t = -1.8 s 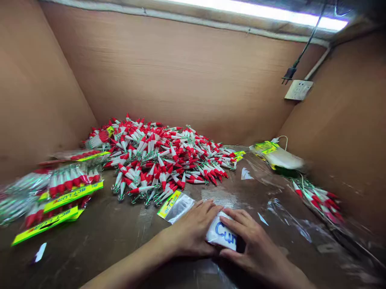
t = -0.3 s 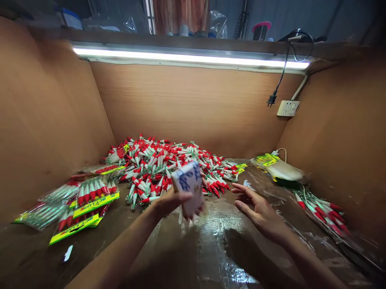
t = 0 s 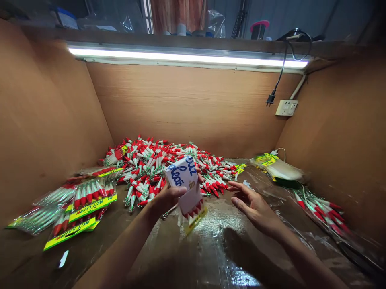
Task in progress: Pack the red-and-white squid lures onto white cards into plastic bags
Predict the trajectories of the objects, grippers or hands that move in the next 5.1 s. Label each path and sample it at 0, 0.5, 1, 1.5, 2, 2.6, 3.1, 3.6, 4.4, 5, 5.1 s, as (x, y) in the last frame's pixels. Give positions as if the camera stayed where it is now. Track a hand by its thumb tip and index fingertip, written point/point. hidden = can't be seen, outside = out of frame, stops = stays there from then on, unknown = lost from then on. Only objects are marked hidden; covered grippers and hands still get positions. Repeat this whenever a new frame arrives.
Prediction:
white card sleeve with blue lettering: (184, 183) (195, 195) (198, 193) (211, 191) (213, 172) (254, 187) stops
plastic lure bag with yellow header: (193, 215) (198, 225) (200, 227) (206, 227) (205, 219) (203, 211) (209, 205) (210, 209) (214, 210) (210, 218) (210, 218)
left hand: (186, 192)/(201, 176) (194, 202)/(208, 185) (191, 196)/(207, 193) (214, 223)/(217, 205) (218, 219)/(215, 198) (213, 208)/(204, 179) (215, 203)/(212, 201) (217, 213)/(212, 213) (219, 211)/(218, 210) (215, 208)/(215, 206) (215, 208)/(215, 205)
right hand: (233, 197)/(229, 183) (225, 190)/(221, 176) (203, 177)/(204, 177) (219, 176)/(220, 177) (228, 162)/(228, 162) (216, 209)/(213, 207) (215, 205)/(214, 205) (223, 190)/(219, 188) (228, 190)/(226, 183) (230, 193)/(224, 190) (229, 193)/(224, 195)

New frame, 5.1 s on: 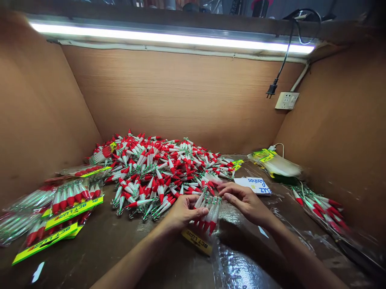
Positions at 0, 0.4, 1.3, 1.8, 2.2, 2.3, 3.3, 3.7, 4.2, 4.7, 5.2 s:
plastic lure bag with yellow header: (204, 222) (206, 231) (207, 230) (204, 233) (203, 233) (203, 235) (204, 236) (204, 237) (204, 241) (207, 247) (206, 240)
left hand: (209, 211)/(209, 207) (213, 219)/(213, 214) (213, 213)/(215, 210) (212, 211)/(212, 212) (212, 214)/(206, 218) (212, 214)/(205, 219) (211, 220)/(206, 220) (211, 218)/(204, 220) (211, 223)/(208, 209) (210, 212)/(211, 206) (209, 209)/(210, 205)
right hand: (225, 195)/(219, 196) (221, 198)/(214, 193) (219, 200)/(216, 201) (217, 204)/(214, 203) (217, 203)/(215, 204) (217, 204)/(215, 204) (217, 202)/(212, 200) (217, 202)/(212, 201) (216, 204)/(211, 206) (217, 201)/(215, 189) (214, 204)/(214, 209)

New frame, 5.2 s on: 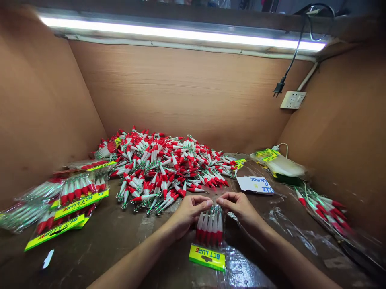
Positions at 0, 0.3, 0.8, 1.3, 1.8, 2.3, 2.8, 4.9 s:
plastic lure bag with yellow header: (209, 235) (207, 230) (206, 227) (205, 229) (208, 236) (203, 231) (207, 237) (211, 238)
left hand: (213, 205)/(213, 202) (219, 227)/(217, 211) (217, 222)/(215, 212) (218, 223)/(215, 216) (216, 210)/(218, 209) (210, 200)/(212, 206) (209, 196)/(213, 202) (209, 193)/(214, 193)
right hand: (217, 200)/(217, 205) (219, 197)/(221, 205) (219, 197)/(219, 202) (219, 198)/(220, 203) (218, 202)/(219, 207) (216, 200)/(217, 206) (216, 202)/(221, 211) (271, 228)/(262, 214)

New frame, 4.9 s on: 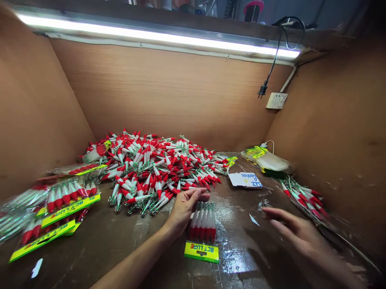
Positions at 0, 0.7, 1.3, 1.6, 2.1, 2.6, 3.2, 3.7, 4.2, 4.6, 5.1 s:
white card sleeve with blue lettering: (245, 181) (245, 181) (245, 181) (245, 181) (245, 181) (245, 181) (245, 181) (244, 180) (209, 204) (199, 213) (200, 213)
plastic lure bag with yellow header: (203, 230) (203, 242) (200, 237) (200, 239) (198, 245) (197, 242) (183, 227) (64, 200) stops
left hand: (201, 189)/(206, 190) (206, 206)/(205, 209) (200, 210)/(205, 206) (202, 220)/(206, 204) (200, 228)/(207, 213) (198, 247)/(200, 208) (174, 250)/(188, 213) (119, 168)/(114, 151) (205, 232)/(199, 191) (192, 233)/(196, 196) (193, 232)/(196, 200)
right hand: (257, 217)/(249, 205) (212, 207)/(210, 210) (212, 207)/(210, 211) (212, 208)/(210, 212) (212, 222)/(206, 224) unknown

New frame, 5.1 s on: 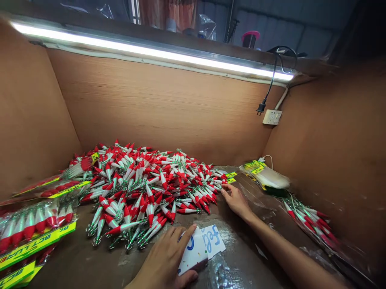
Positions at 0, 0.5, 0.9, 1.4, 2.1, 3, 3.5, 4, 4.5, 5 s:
red-and-white squid lure: hidden hidden (209, 176) (210, 227) (187, 232) (187, 226) (210, 211) (212, 252) (212, 263) (212, 265)
red-and-white squid lure: hidden hidden hidden hidden (216, 217) (207, 255) stops
left hand: (192, 274)/(196, 228) (192, 279)/(196, 228) (191, 280)/(196, 228) (198, 242)/(199, 231) (194, 232)/(193, 238) (192, 228)/(193, 230) (199, 273)/(197, 218) (194, 285)/(197, 222) (195, 287)/(198, 223) outside/(199, 223)
right hand: (223, 190)/(220, 187) (211, 187)/(211, 188) (210, 177)/(210, 177) (210, 224)/(210, 222) (220, 226)/(215, 223) (210, 252)/(205, 244) (218, 222)/(215, 223) (210, 243)/(209, 248) (213, 249)/(209, 253) (214, 189)/(214, 189)

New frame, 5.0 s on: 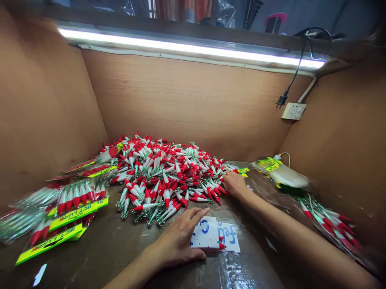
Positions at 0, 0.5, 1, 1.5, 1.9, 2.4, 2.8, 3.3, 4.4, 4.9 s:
red-and-white squid lure: hidden (248, 182) (247, 192) (236, 202) (244, 186) (236, 193) (216, 210) (217, 204) (218, 206) (225, 206)
red-and-white squid lure: hidden hidden hidden hidden (248, 200) (232, 199) (203, 213) (200, 209) stops
red-and-white squid lure: hidden (236, 187) (236, 189) (234, 195) stops
left hand: (203, 263)/(210, 210) (202, 262)/(211, 212) (202, 261)/(211, 213) (202, 261)/(211, 215) (202, 262)/(211, 214) (206, 219)/(207, 202) (197, 210)/(199, 207) (198, 207)/(203, 213) (195, 207)/(200, 204) (192, 207)/(195, 199)
right hand: (225, 181)/(225, 181) (248, 176)/(248, 181) (253, 190)/(253, 189) (243, 205)/(239, 203) (244, 189)/(241, 186) (237, 196)/(231, 195) (215, 212)/(211, 214) (218, 209)/(214, 206) (217, 211)/(213, 210) (229, 215)/(223, 214)

